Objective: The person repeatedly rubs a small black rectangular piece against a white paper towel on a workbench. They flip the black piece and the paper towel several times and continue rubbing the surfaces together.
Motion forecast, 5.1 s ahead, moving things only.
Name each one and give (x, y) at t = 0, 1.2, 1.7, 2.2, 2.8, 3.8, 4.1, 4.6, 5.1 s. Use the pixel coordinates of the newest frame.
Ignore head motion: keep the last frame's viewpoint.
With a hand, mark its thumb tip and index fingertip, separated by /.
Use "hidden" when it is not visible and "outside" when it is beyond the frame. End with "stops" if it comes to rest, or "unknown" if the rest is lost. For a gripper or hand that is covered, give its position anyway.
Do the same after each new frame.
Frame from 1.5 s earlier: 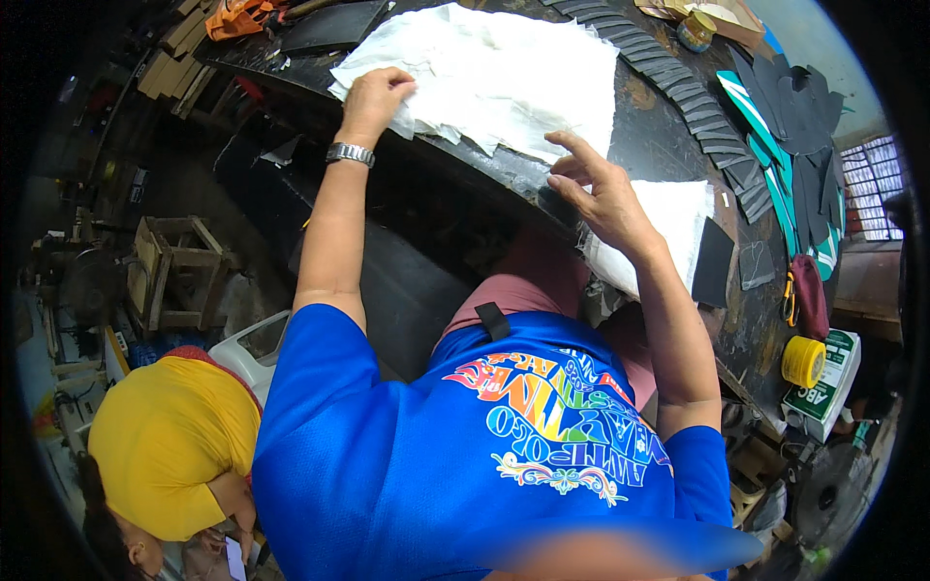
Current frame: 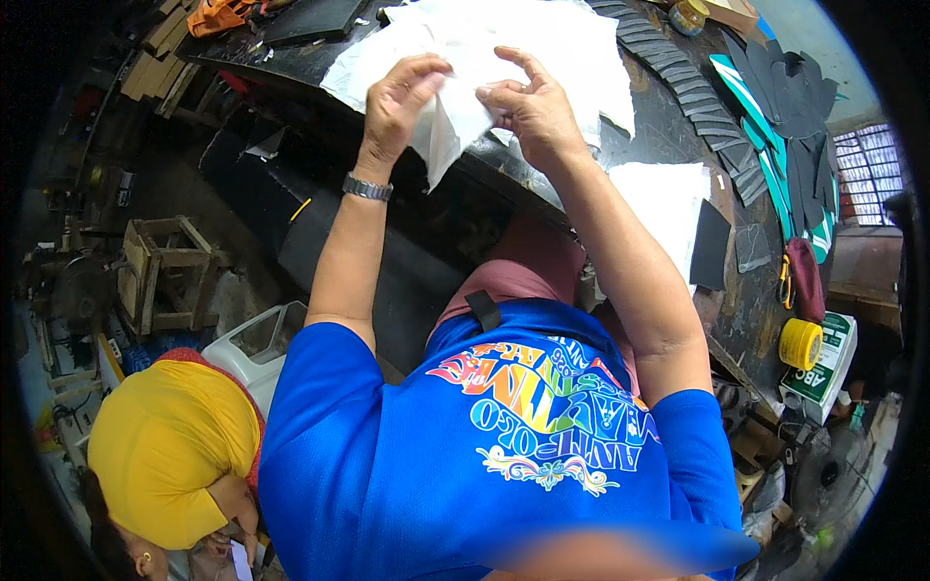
white fabric sheet: (453, 119) (621, 298) (643, 267) (648, 231) (646, 228) (661, 241) (659, 235) stops
left hand: (440, 82)/(450, 70) (630, 276)/(628, 259) (632, 180)/(629, 171) (681, 170)/(674, 157) (680, 173)/(678, 150) (683, 274)/(719, 189) (669, 274)/(705, 193) (674, 278)/(715, 187) (704, 256)/(727, 229)
right hand: (473, 95)/(493, 54) (667, 299)/(699, 250) (679, 322)/(709, 282) (680, 305)/(712, 270) (673, 296)/(705, 264) (670, 299)/(707, 268) (663, 307)/(711, 269) (740, 273)/(772, 252) (744, 272)/(767, 251)

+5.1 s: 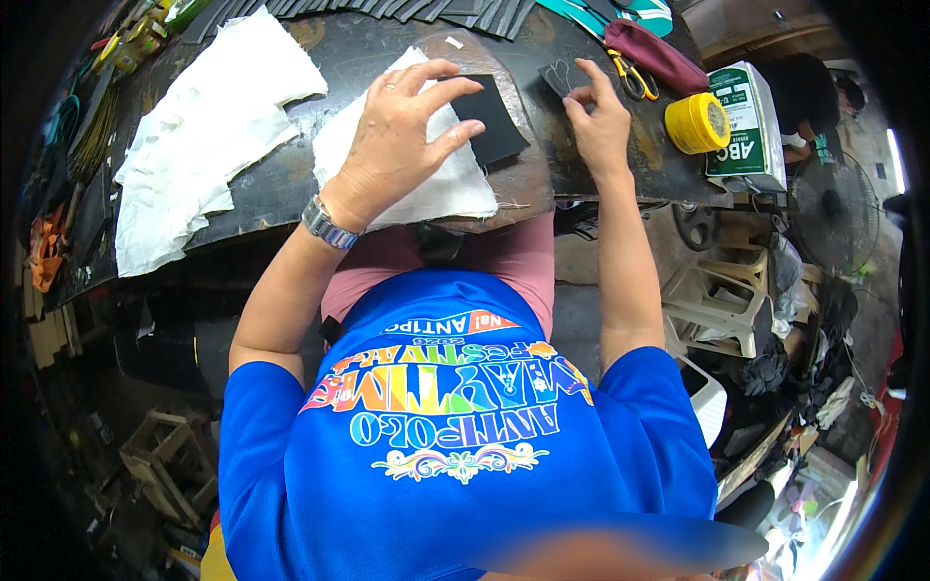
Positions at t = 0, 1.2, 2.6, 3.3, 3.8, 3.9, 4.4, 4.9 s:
black rectangular piece: (559, 80) (527, 237) (487, 116) stops
left hand: (472, 131)/(474, 85) (521, 221)/(521, 207) (416, 127)/(425, 95) (442, 137)/(445, 94) (447, 142)/(444, 92) (449, 146)/(443, 89) (457, 143)/(434, 86) (475, 155)/(445, 82)
right hand: (566, 101)/(576, 62) (589, 223)/(638, 170) (483, 91)/(483, 37) (483, 95)/(482, 46) (492, 133)/(503, 61) stops

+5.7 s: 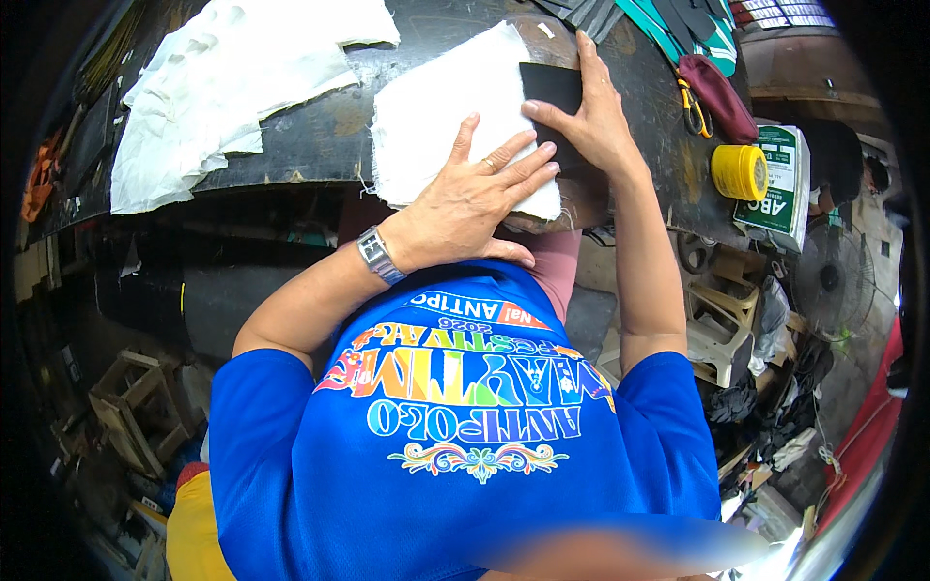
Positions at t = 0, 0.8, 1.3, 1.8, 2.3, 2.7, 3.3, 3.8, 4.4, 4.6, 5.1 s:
white fabric sheet: hidden (168, 150) (168, 150) (167, 141) (170, 189) (431, 175) (456, 133) stops
left hand: (529, 265)/(551, 167) (318, 79)/(310, 51) (173, 84)/(165, 70) (124, 127)/(117, 120) (149, 188)/(142, 150) (419, 61)/(427, 48) (490, 41)/(477, 33) (493, 45)/(479, 35) (489, 28)/(477, 27) (495, 38)/(484, 25) (533, 131)/(532, 99)
right hand: (520, 107)/(580, 35) (414, 34)/outside (219, 121)/(164, 112) (261, 55)/(223, 22) (218, 195)/(189, 72) (487, 233)/(526, 130) (540, 170)/(567, 114) (532, 167)/(561, 113) (533, 165)/(569, 111) stops

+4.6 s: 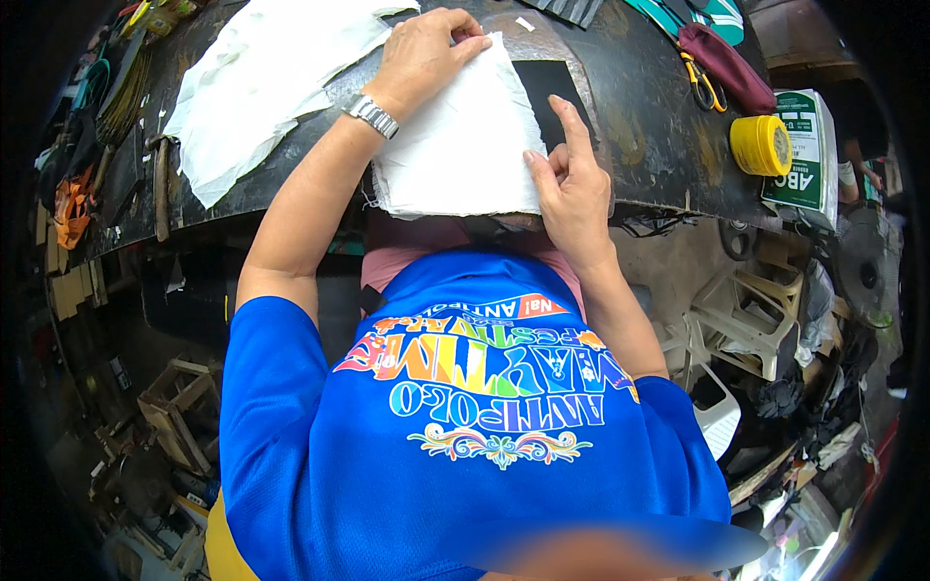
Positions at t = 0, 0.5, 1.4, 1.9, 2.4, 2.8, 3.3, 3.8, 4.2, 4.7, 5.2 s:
black rectangular piece: hidden hidden hidden (601, 9) (637, 84) (614, 79) (580, 120) (554, 109) stops
left hand: (479, 40)/(469, 30) (525, 128)/(521, 96) (536, 179)/(529, 65) (539, 55)/(528, 15) outside (584, 104)/(589, 96) (499, 104)/(504, 60) (495, 113)/(504, 81) (514, 125)/(520, 78) stops
right hand: (532, 158)/(557, 100) (528, 163)/(561, 104) (562, 200)/(609, 118) (600, 41)/outside (643, 112)/(673, 64) (675, 150)/(703, 80) (575, 106)/(602, 32) (549, 95)/(559, 30) (547, 96)/(563, 33) (557, 120)/(582, 44) (560, 120)/(581, 46)

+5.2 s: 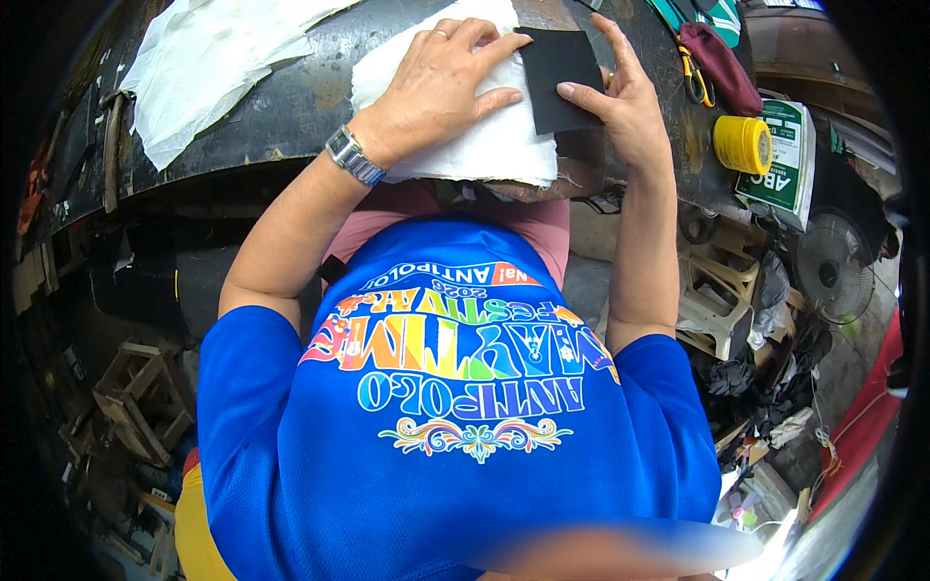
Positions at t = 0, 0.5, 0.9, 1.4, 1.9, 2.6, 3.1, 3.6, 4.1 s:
white fabric sheet: hidden hidden hidden hidden hidden (201, 70) (201, 70) (144, 101) (180, 288)
left hand: (512, 91)/(524, 39) (512, 95)/(521, 37) (516, 94)/(526, 36) (540, 133)/(540, 56) (530, 192)/(543, 130) (560, 182)/(575, 95) (203, 20)/(191, 5) (100, 94)/(101, 82) (146, 266)/(113, 253)
right hand: (559, 92)/(590, 23) (567, 92)/(591, 18) (564, 98)/(589, 19) (545, 89)/(605, 9) (526, 84)/(581, 2) outside (317, 1)/outside (251, 16)/outside (235, 49)/outside

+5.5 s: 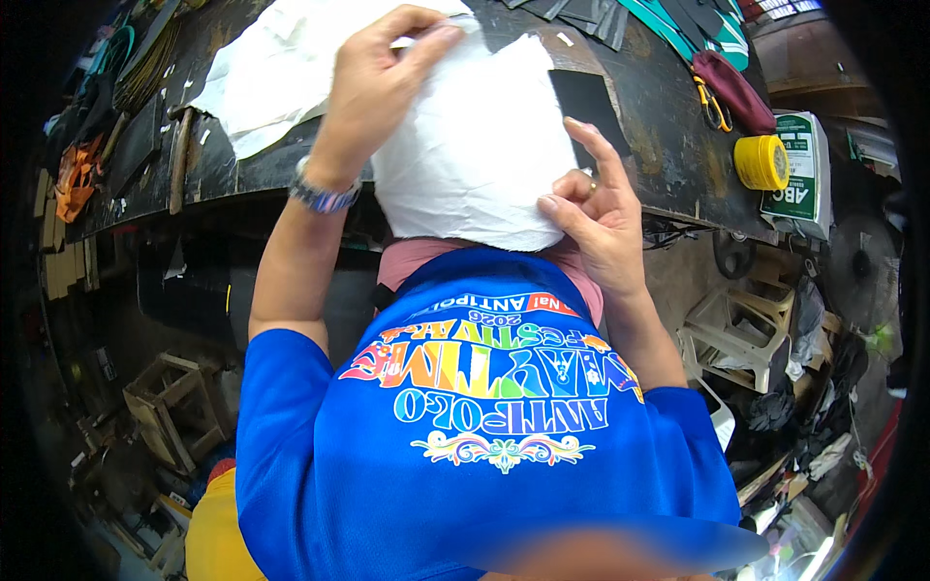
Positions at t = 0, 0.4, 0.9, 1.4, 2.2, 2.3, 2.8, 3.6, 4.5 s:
white fabric sheet: (468, 153) (500, 136) stops
black rectangular piece: hidden hidden hidden hidden hidden hidden (618, 24) (661, 72) (658, 91)
left hand: (442, 41)/(441, 35) (524, 51)/(508, 44) (522, 52)/(506, 46) (539, 85)/(535, 57) (563, 160)/(555, 89) (563, 157)/(554, 89) (571, 176)/(560, 81) (596, 173)/(605, 148) (625, 105)/(636, 86)
right hand: (538, 198)/(565, 115) (577, 176)/(599, 126) (571, 168)/(593, 122) (570, 167)/(594, 120) (596, 191)/(624, 137) (594, 192)/(620, 138) (620, 137)/(644, 83) (677, 113)/(704, 88) (725, 176)/(758, 165)

